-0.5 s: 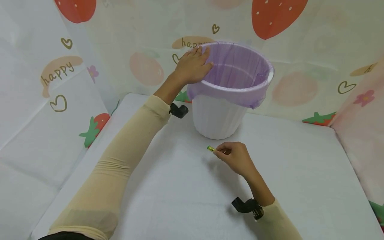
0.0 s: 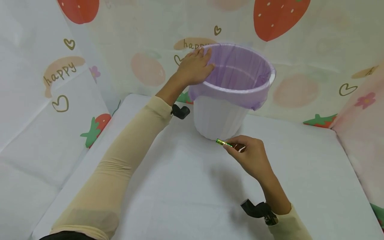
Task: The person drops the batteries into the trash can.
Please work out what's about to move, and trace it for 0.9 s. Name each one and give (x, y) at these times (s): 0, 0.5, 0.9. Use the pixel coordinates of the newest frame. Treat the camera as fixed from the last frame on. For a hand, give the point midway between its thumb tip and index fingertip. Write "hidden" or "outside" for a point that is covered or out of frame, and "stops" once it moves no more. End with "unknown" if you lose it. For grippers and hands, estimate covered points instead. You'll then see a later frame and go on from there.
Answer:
green and yellow batteries: (222, 143) (227, 128) (229, 112)
right hand: (220, 144) (226, 131) (227, 117)

